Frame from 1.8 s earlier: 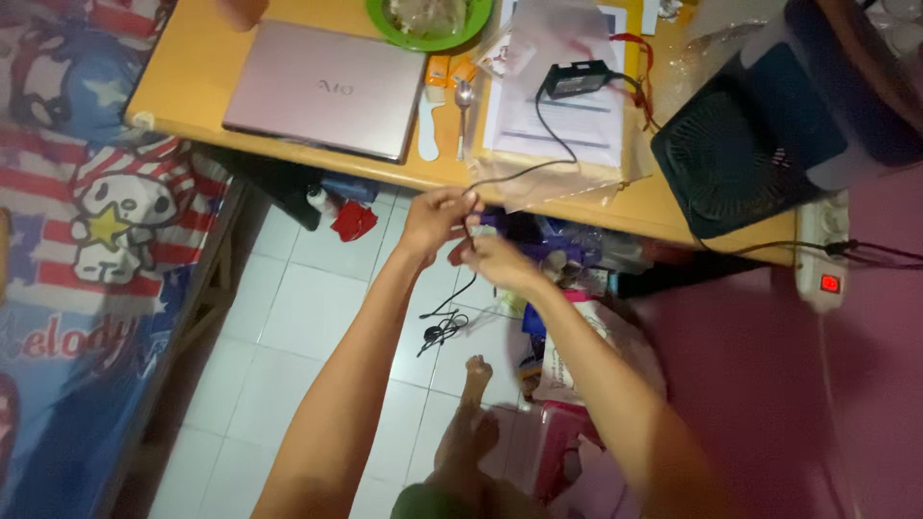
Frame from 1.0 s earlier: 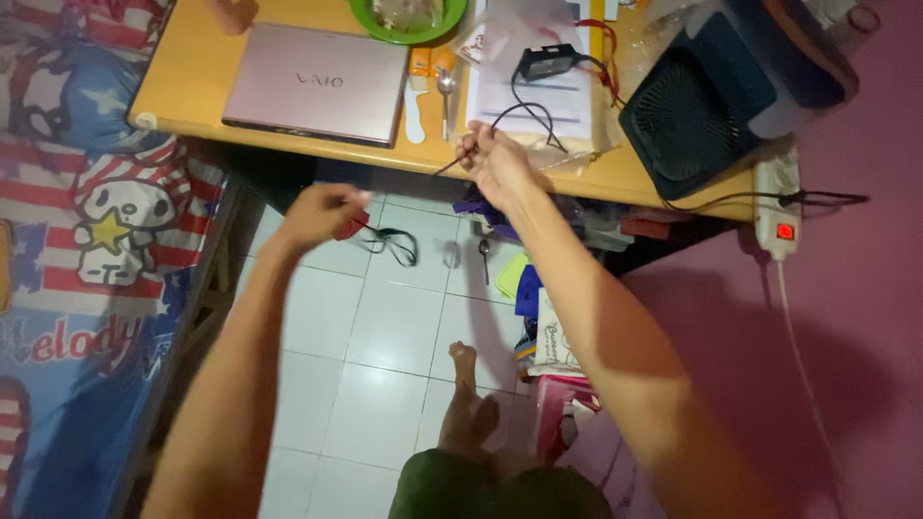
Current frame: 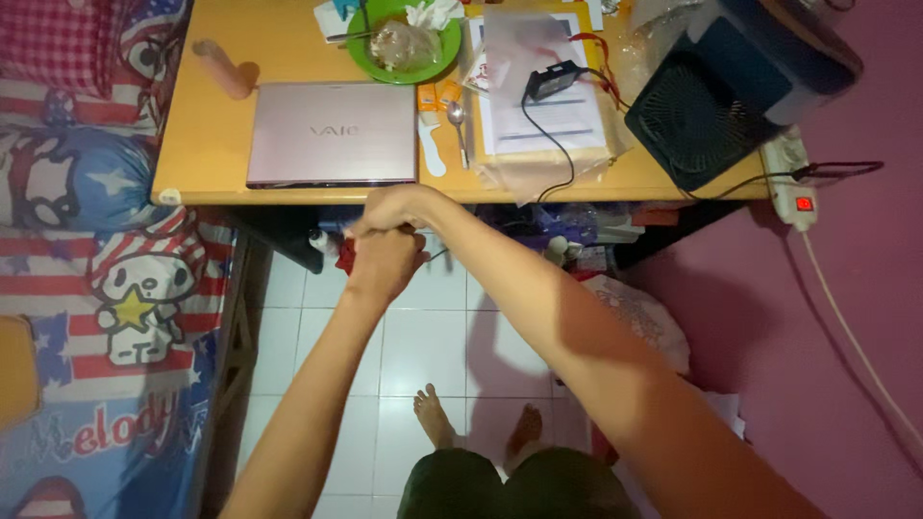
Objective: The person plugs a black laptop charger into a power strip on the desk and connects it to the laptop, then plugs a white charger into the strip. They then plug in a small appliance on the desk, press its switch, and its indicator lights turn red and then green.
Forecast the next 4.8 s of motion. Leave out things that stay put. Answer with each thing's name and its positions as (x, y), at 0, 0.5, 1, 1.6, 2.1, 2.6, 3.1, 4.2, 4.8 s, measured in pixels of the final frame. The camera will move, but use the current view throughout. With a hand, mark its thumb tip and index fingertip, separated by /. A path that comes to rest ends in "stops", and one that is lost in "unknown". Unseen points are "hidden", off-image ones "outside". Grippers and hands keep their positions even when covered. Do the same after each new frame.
black laptop charger with cable: (418, 248) (400, 248) (413, 249) (394, 270) (351, 242) (380, 226) (399, 214) (390, 261) (373, 227)
left hand: (426, 257)/(415, 250) (414, 278)/(402, 250) (318, 230)/(327, 219) (250, 216)/(255, 200) (294, 201)/(304, 187) (382, 244)/(394, 234) (359, 195)/(390, 196) (381, 219)/(399, 216) (367, 233)/(378, 227)
right hand: (347, 239)/(374, 236) (392, 232)/(386, 236) (450, 232)/(437, 234) (508, 253)/(495, 255) (419, 209)/(417, 215) (354, 161)/(343, 173) (386, 222)/(389, 230) (409, 195)/(422, 216) (355, 178)/(347, 186)

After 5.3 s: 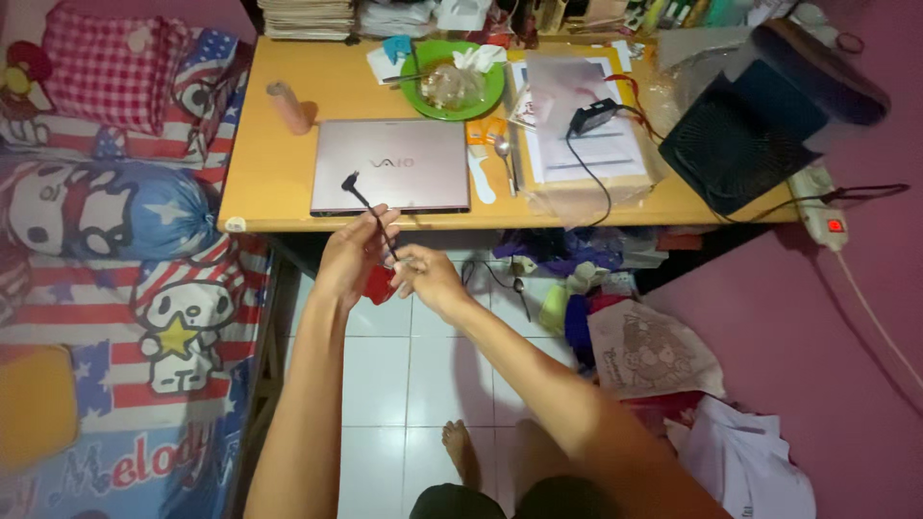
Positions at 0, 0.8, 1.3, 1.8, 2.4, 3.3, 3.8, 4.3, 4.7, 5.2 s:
black laptop charger with cable: (394, 255) (326, 272) (322, 292) (309, 278) (299, 260) (281, 248) (277, 248) (255, 246) (273, 255) (316, 243)
left hand: (367, 217)/(384, 209) (313, 231)/(313, 231) (265, 250)/(265, 247) (286, 215)/(287, 209) (288, 177)/(288, 171) (271, 161)/(270, 155) (270, 168)/(271, 162) (263, 196)/(267, 195) (273, 215)/(272, 208) (284, 212)/(283, 204)
right hand: (398, 267)/(390, 263) (329, 294)/(326, 290) (354, 273)/(356, 267) (423, 243)/(453, 225) (423, 222)/(460, 194) (407, 211)/(443, 186) (405, 210)/(441, 191) (409, 206)/(443, 186) (413, 213)/(445, 186) (473, 221)/(480, 214)

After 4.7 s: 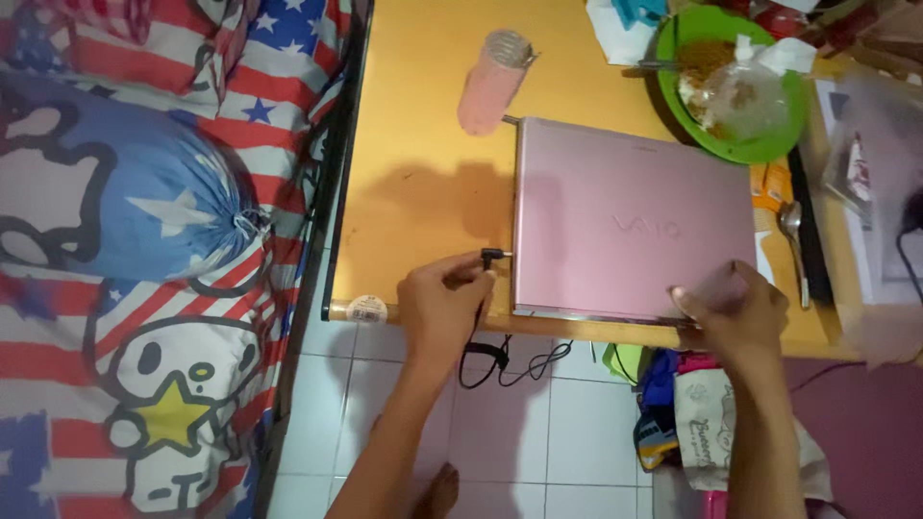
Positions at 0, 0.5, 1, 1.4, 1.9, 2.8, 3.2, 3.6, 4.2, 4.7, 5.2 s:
black laptop charger with cable: (483, 349) (479, 316) (527, 337) (558, 308) (607, 309) (583, 345) (578, 373) (584, 347) (566, 345) (571, 315) (582, 311)
left hand: (490, 273)/(478, 250) (496, 262)/(481, 237) (682, 309)/(664, 287) (741, 314)/(719, 303) (739, 299)/(734, 265) (742, 301)/(735, 257) (735, 296)/(724, 255) (640, 254)/(609, 232) (599, 243)/(558, 227) (527, 221)/(506, 215) (539, 221)/(516, 229)
right hand: (675, 296)/(735, 268) (715, 305)/(720, 294) (705, 336)/(700, 333) (754, 335)/(772, 327) (771, 320)/(772, 314) (783, 310)/(776, 298) (779, 309)/(773, 300) (767, 307)/(769, 291) (756, 294)/(743, 274) (750, 284)/(731, 269) (761, 280)/(733, 268)

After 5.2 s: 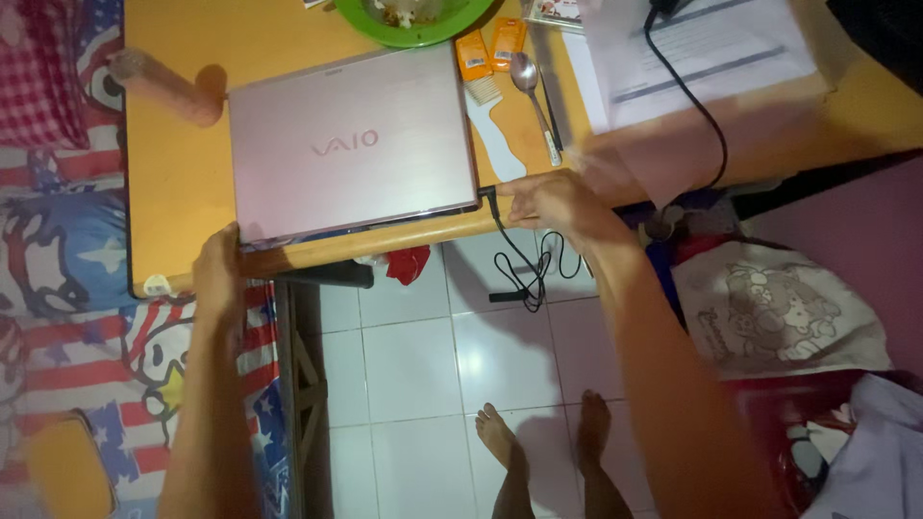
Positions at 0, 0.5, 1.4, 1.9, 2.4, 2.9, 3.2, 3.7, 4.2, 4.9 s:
left hand: (226, 231)/(244, 239) (395, 250)/(346, 193) (387, 280)/(368, 206) (385, 274)/(365, 205) (490, 264)/(454, 200) (590, 260)/(573, 189) (652, 277)/(622, 191) (851, 277)/(803, 214) outside outside
right hand: (522, 196)/(503, 191) (530, 245)/(491, 172) (539, 253)/(507, 185) (542, 252)/(507, 189) (555, 274)/(550, 193) (644, 293)/(661, 210) (714, 305)/(753, 224) (842, 303)/(897, 225) outside outside

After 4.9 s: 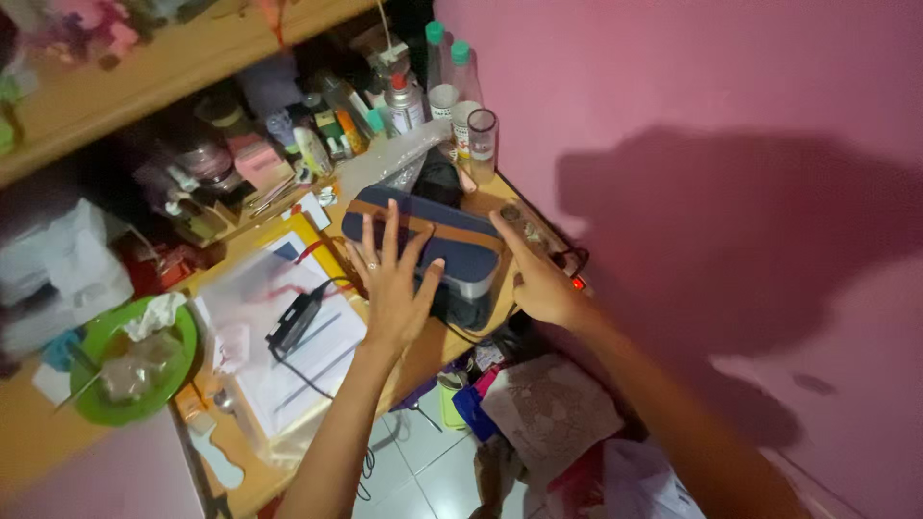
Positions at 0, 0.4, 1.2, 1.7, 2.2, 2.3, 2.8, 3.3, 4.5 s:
white charger with short cable: hidden hidden hidden (541, 157) (586, 136) (603, 127) (600, 125) (539, 187) (549, 230)
left hand: (439, 262)/(428, 228) (449, 208)/(453, 189) (448, 201)/(451, 182) (482, 199)/(471, 177) (527, 211)/(542, 203) (529, 211)/(536, 208) (443, 162)/(447, 154) (378, 141)/(390, 118) (441, 162)/(446, 131)
right hand: (525, 282)/(496, 214) (478, 207)/(449, 184) (447, 218)/(443, 186) (535, 180)/(540, 149) (593, 145)/(596, 125) (610, 125)/(605, 115) (624, 105)/(587, 122) (543, 180)/(525, 179) (537, 229)/(533, 210)

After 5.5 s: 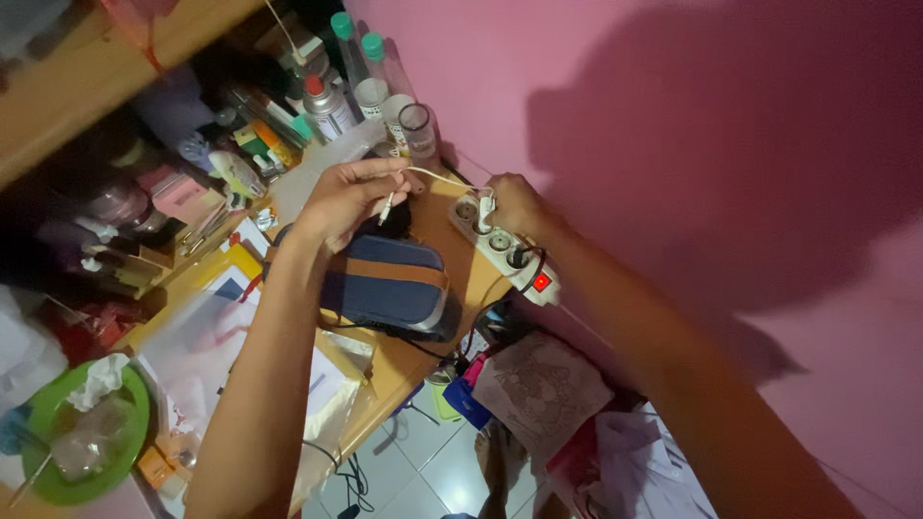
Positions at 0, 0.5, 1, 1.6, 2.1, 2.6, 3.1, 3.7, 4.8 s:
white charger with short cable: (485, 205) (485, 205) (487, 215) (483, 214) (485, 212) (480, 215) (473, 211) (464, 208) (449, 199)
dark blue mini air cooler with tan strap: (375, 285) (375, 285) (375, 285) (375, 285) (375, 285) (375, 285) (375, 285) (366, 266) (380, 260)
left hand: (396, 177)/(407, 164) (394, 176)/(404, 165) (396, 182)/(407, 172) (405, 174)/(414, 164) (410, 178)/(415, 160) (411, 182)/(413, 146) (417, 185)/(411, 143) (368, 234)/(293, 234) (359, 231)/(294, 249)
right hand: (489, 222)/(489, 196) (490, 224)/(486, 198) (494, 229)/(497, 207) (491, 217)/(484, 199) (492, 229)/(488, 204) (498, 207)/(479, 184) (438, 177)/(428, 173) (438, 191)/(431, 194) (420, 191)/(412, 187)

